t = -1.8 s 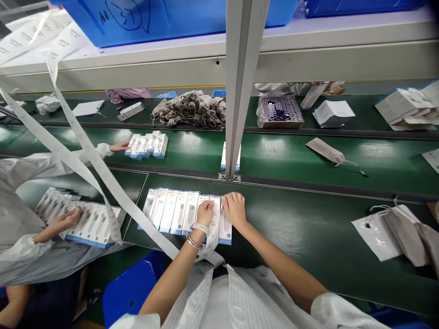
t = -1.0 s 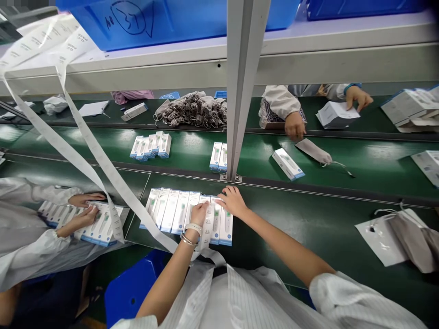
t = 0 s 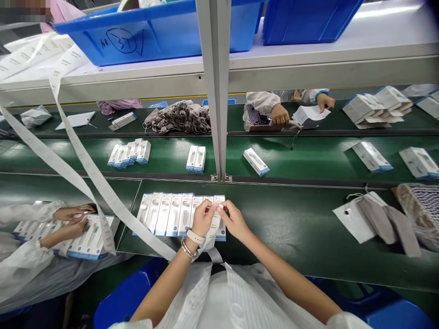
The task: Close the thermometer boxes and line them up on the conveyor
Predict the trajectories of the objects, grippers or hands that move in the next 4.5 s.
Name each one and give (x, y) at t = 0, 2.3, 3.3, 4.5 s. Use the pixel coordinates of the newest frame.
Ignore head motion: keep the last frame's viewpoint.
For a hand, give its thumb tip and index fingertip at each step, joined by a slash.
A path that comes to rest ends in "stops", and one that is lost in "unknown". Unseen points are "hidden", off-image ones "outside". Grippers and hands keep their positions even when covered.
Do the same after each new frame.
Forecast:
white QC PASS sticker strip: (110, 196) (100, 194) (130, 148) (130, 148)
bunch of thermometer boxes: (196, 159) (196, 159) (127, 150) (169, 150)
left hand: (217, 204)/(213, 212) (140, 212)/(143, 217) (151, 155)/(146, 155) (179, 161)/(172, 161)
right hand: (220, 208)/(220, 211) (210, 216)/(215, 212) (193, 210)/(200, 202) (182, 160)/(191, 155)

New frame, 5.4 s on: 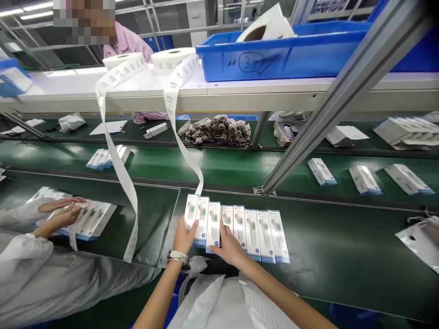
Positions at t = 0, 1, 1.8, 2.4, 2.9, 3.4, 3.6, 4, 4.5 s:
white and blue thermometer box: (321, 171) (321, 171) (297, 178) (232, 231) stops
white and blue thermometer box: (365, 179) (365, 179) (365, 179) (365, 179) (317, 168) (309, 198) (266, 227) (241, 227) (241, 227)
left hand: (197, 221)/(190, 216) (199, 223)/(192, 218) (203, 217)/(199, 213) (201, 222)/(197, 217) unknown
right hand: (211, 247)/(220, 217) (240, 234)/(239, 219) (301, 179)/(297, 180) (240, 243)/(235, 229) (319, 178)/(333, 178) (308, 206)/(311, 208) (270, 250)/(275, 241) (304, 194)/(304, 191) unknown

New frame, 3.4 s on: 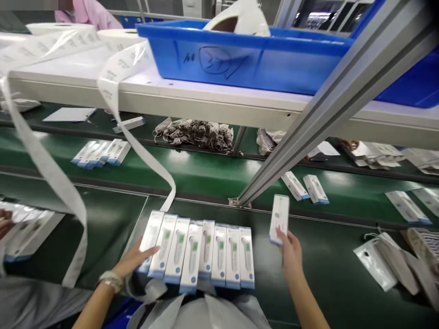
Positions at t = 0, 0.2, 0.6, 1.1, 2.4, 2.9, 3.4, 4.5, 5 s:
bunch of thermometer boxes: (163, 245) (162, 248) (161, 248) hidden (162, 245) (162, 246) (162, 245) hidden (156, 223)
white and blue thermometer box: (279, 219) (232, 254) (206, 253) stops
white and blue thermometer box: (295, 186) (295, 186) (295, 186) hidden (219, 258) stops
white and blue thermometer box: (316, 189) (316, 189) (316, 189) (316, 189) (316, 189) (316, 189) (267, 196) (237, 263) (237, 263)
white and blue thermometer box: (406, 207) (406, 207) (406, 207) (406, 207) (406, 207) (406, 207) (406, 207) (406, 207) (333, 190)
right hand: (277, 228)/(281, 228) (231, 285)/(240, 268) (275, 213)/(277, 209) unknown

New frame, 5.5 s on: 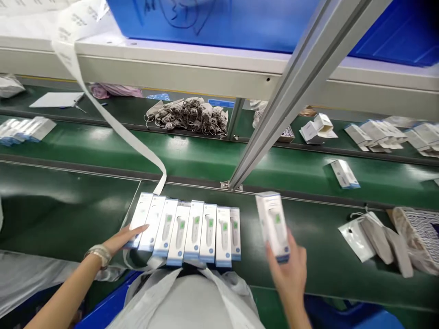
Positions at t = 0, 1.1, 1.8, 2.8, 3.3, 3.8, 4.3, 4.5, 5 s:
white QC PASS sticker strip: (137, 146) (145, 174) (125, 219) (93, 265) (101, 215) (116, 186) (117, 185) (127, 179) (130, 173)
white and blue thermometer box: (273, 226) (239, 237) stops
right hand: (266, 242)/(283, 229) (129, 312)/(124, 293) outside unknown

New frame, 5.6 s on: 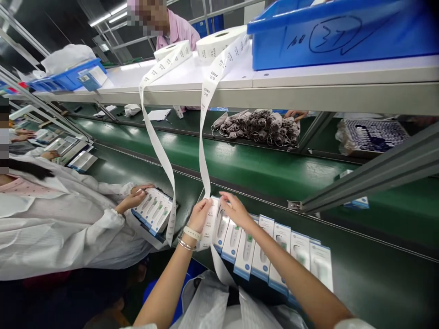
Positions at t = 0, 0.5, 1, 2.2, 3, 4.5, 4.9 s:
white QC PASS sticker strip: (205, 178) (211, 176) (212, 171) (210, 174) (208, 175) (211, 173) (211, 173)
left hand: (213, 200)/(212, 209) (223, 210)/(218, 219) (226, 209)/(229, 210) (227, 207)/(227, 214) (222, 204)/(222, 208) (239, 215)/(239, 216) (239, 218)/(239, 212)
right hand: (221, 199)/(219, 194) (225, 215)/(226, 221) (231, 211)/(230, 216) (229, 211)/(231, 219) (232, 213)/(226, 203) (243, 218)/(242, 221) (245, 219)/(244, 220)

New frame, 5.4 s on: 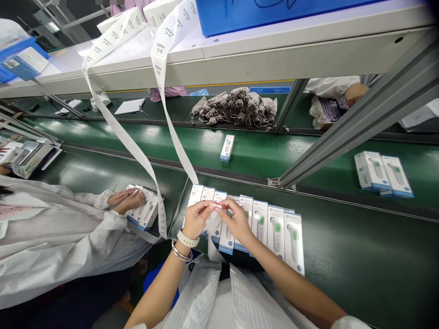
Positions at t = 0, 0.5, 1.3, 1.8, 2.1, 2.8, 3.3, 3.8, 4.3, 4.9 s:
white QC PASS sticker strip: (185, 163) (185, 169) (182, 166) (184, 164) (179, 166) (174, 177) (187, 177) (180, 182) (188, 165) (186, 171)
left hand: (215, 207)/(217, 205) (217, 205)/(214, 216) (220, 192)/(214, 200) (211, 194)/(208, 205) (214, 203)/(215, 207) (226, 205)/(226, 211) (239, 211)/(239, 208) (236, 206)/(236, 219) (235, 199)/(234, 208) (228, 200)/(224, 212)
right hand: (218, 209)/(218, 207) (222, 211)/(224, 216) (232, 201)/(221, 193) (224, 186)/(223, 187) (221, 206)/(219, 202) (230, 209)/(231, 216) (245, 210)/(244, 212) (242, 209)/(244, 218) (244, 205)/(238, 197) (233, 199)/(235, 199)

